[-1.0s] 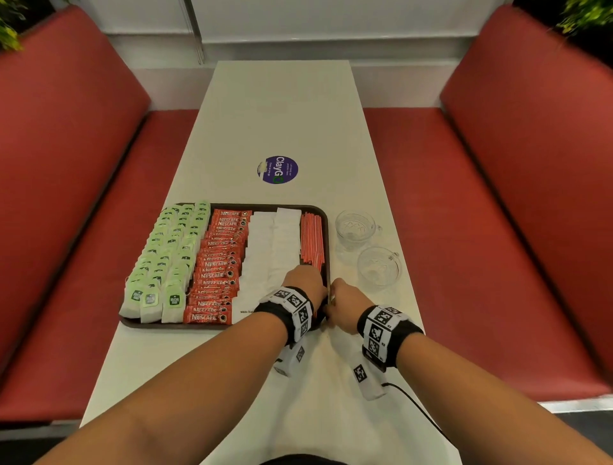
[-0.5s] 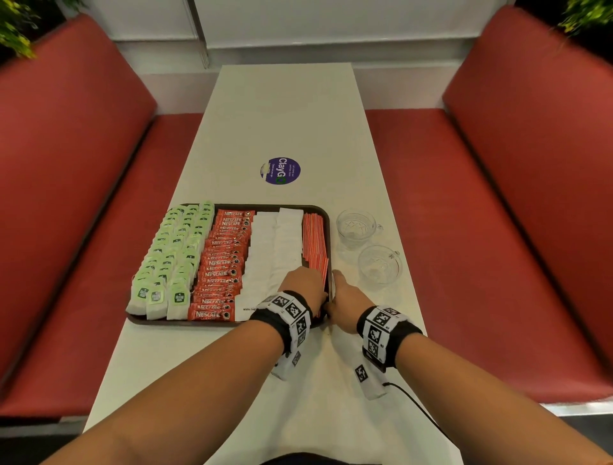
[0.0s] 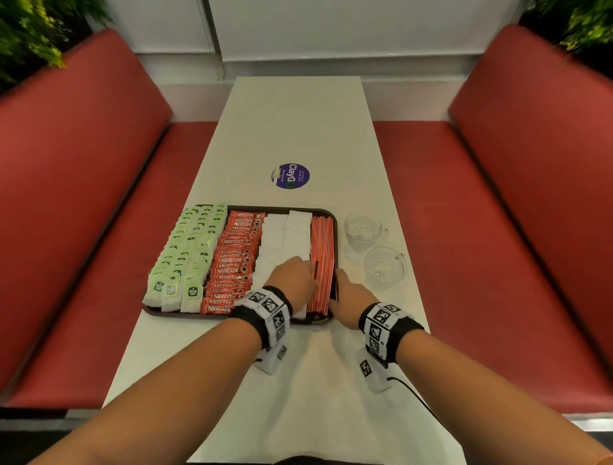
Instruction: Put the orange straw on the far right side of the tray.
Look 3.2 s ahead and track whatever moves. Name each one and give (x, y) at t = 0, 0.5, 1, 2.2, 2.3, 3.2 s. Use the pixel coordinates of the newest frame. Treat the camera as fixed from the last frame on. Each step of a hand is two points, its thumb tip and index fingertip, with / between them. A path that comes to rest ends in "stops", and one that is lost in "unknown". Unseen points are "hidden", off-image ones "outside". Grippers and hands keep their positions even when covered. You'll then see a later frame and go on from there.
brown tray of sachets: (245, 264) (251, 266) (253, 243) (246, 218) stops
bunch of orange straws: (322, 266) (328, 179) stops
clear glass cup: (363, 231) (363, 231) (363, 231) (363, 231) (368, 229) (350, 188)
clear glass cup: (385, 266) (385, 266) (385, 266) (385, 266) (381, 267) (344, 214)
left hand: (318, 278)/(310, 268) (192, 329)/(155, 276) (199, 293)/(169, 257) (365, 236)/(348, 205) (375, 243)/(355, 213) (347, 201)/(343, 171)
right hand: (328, 300)/(333, 270) (296, 334)/(330, 274) (305, 293)/(332, 245) (375, 283)/(376, 234) (380, 287)/(380, 240) (332, 225)/(355, 206)

